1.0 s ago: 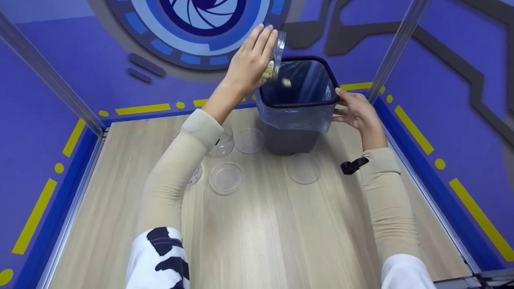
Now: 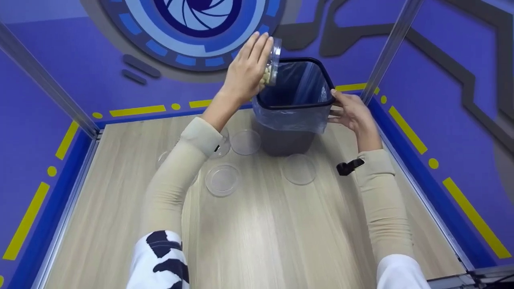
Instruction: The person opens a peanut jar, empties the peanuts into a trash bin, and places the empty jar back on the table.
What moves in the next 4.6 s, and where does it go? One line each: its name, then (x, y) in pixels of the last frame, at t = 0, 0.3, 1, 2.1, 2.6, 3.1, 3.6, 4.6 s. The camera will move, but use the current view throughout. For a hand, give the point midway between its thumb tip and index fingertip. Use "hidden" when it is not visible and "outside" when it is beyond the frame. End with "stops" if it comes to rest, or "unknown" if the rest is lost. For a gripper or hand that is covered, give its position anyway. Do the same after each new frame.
clear plastic peanut jar: (268, 63) (271, 64) (275, 68) (273, 66) (260, 67) (235, 105) (248, 147) (262, 163)
left hand: (270, 62) (273, 65) (274, 67) (270, 62) (263, 72) (237, 111) (248, 152) (260, 170)

